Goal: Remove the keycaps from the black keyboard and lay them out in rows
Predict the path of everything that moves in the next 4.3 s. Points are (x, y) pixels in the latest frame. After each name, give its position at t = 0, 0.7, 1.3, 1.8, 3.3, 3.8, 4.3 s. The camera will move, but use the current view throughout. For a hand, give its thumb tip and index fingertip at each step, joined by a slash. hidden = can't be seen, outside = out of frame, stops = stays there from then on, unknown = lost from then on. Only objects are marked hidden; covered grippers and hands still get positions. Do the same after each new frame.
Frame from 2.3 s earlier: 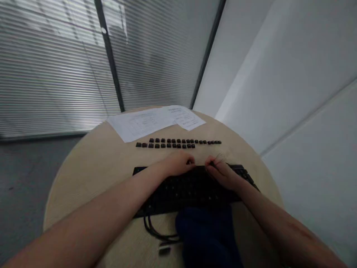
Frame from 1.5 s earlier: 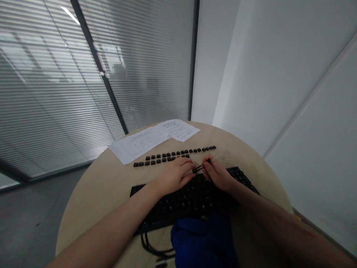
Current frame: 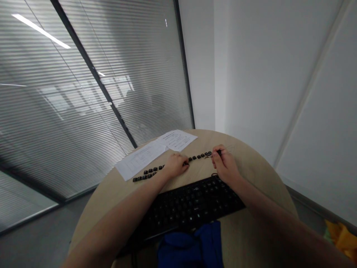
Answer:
wire keycap puller: (216, 153) (199, 172) (195, 179) (198, 180) (214, 151) (216, 150) (213, 155)
left hand: (187, 166)/(187, 165) (178, 186)/(180, 184) (182, 189)/(185, 191) (182, 189)/(185, 191) (189, 163)/(192, 161) (191, 164)/(192, 164) (181, 171)/(181, 171)
right hand: (212, 153)/(212, 155) (194, 172)/(197, 176) (189, 177)/(196, 182) (191, 186)/(195, 188) (210, 152)/(211, 153) (211, 150)/(212, 151) (208, 153)/(210, 157)

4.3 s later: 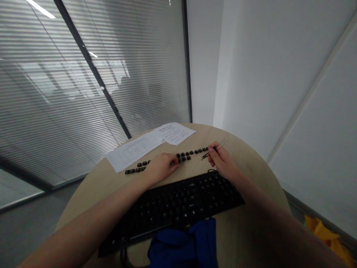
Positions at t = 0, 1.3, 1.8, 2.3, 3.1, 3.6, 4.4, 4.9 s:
wire keycap puller: (212, 151) (198, 171) (201, 165) (204, 159) (223, 143) (222, 143) (215, 152) (212, 157)
wide black keycap: hidden hidden (190, 174) (196, 168) (196, 155) stops
left hand: (176, 166)/(176, 166) (168, 189)/(172, 187) (166, 183)/(168, 180) (193, 171)/(195, 170) (193, 158)/(194, 157) (194, 158)/(194, 157) (178, 197)/(183, 184) (175, 202)/(183, 189)
right hand: (208, 149)/(209, 153) (190, 175)/(197, 178) (195, 166)/(200, 167) (199, 161)/(200, 163) (218, 142)/(219, 144) (218, 142)/(219, 144) (210, 151)/(214, 155) (206, 154)/(211, 158)

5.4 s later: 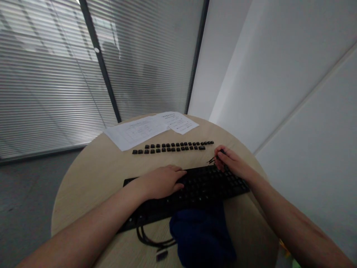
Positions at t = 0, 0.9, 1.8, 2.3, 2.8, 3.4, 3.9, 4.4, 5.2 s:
wire keycap puller: (219, 154) (221, 162) (220, 161) (227, 158) (230, 154) (238, 148) (244, 143) (242, 144) (240, 146)
small black keycap: hidden hidden hidden (216, 165) (219, 159) (225, 150) (210, 137) (207, 145) (207, 147)
left hand: (183, 185)/(188, 175) (184, 184)/(190, 177) (184, 184)/(190, 177) (183, 184)/(190, 176) (199, 169)/(201, 160) (222, 154)/(221, 153) (212, 140)/(209, 140) (207, 147)/(205, 147) (205, 140)/(201, 142)
right hand: (216, 153)/(216, 156) (215, 165)/(215, 167) (213, 163)/(215, 167) (225, 153)/(223, 159) (229, 151)/(228, 157) (237, 145)/(232, 149) (243, 140)/(238, 144) (240, 141)/(236, 144) (238, 142)/(234, 147)

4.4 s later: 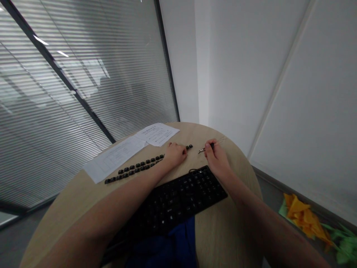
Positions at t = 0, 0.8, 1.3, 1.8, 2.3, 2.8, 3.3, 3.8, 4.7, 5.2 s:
wire keycap puller: (210, 146) (207, 149) (194, 162) (193, 167) (193, 170) (192, 172) (197, 163) (190, 167) (194, 167) (203, 153)
small black keycap: hidden hidden hidden hidden hidden hidden (177, 178) (171, 179) (172, 172) (187, 158)
left hand: (186, 154)/(185, 155) (174, 152)/(172, 154) (181, 178)/(184, 179) (183, 178)/(186, 178) (184, 178)/(187, 178) (184, 178)/(187, 178) (183, 176)/(187, 177) (184, 177)/(186, 175) (180, 172)/(177, 170) (181, 179)/(186, 177)
right hand: (206, 145)/(205, 147) (203, 147)/(203, 152) (189, 163)/(194, 169) (186, 171)/(191, 174) (186, 175)/(190, 176) (185, 177)/(189, 178) (194, 158)/(199, 165) (187, 166)/(193, 169) (189, 167)/(185, 165) (194, 158)/(196, 155)

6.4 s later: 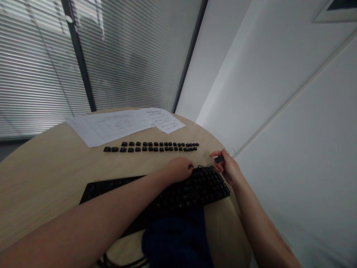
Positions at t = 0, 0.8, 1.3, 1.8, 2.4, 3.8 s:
wire keycap puller: hidden (214, 163) (213, 164) (213, 164) (217, 168) (229, 156)
left hand: (191, 169)/(192, 172) (192, 169)/(193, 172) (192, 169)/(193, 172) (192, 169)/(193, 172) (194, 168)/(195, 168) (199, 148)/(200, 146)

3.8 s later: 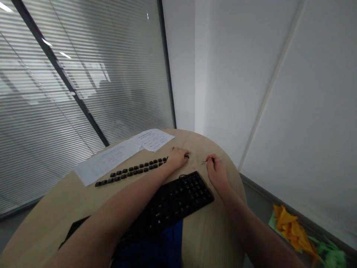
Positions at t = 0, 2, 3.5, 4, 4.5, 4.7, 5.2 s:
wire keycap puller: (211, 159) (192, 172) (197, 173) (195, 170) (196, 173) (196, 174) (151, 194)
small black keycap: (187, 156) (180, 159) stops
left hand: (186, 158)/(189, 155) (118, 198)/(120, 205) unknown
right hand: (209, 159)/(206, 161) (190, 168)/(191, 171) (194, 168)/(196, 172) (189, 172)/(192, 177) (191, 171)/(194, 176) (192, 167)/(196, 172) (146, 197)/(147, 206)

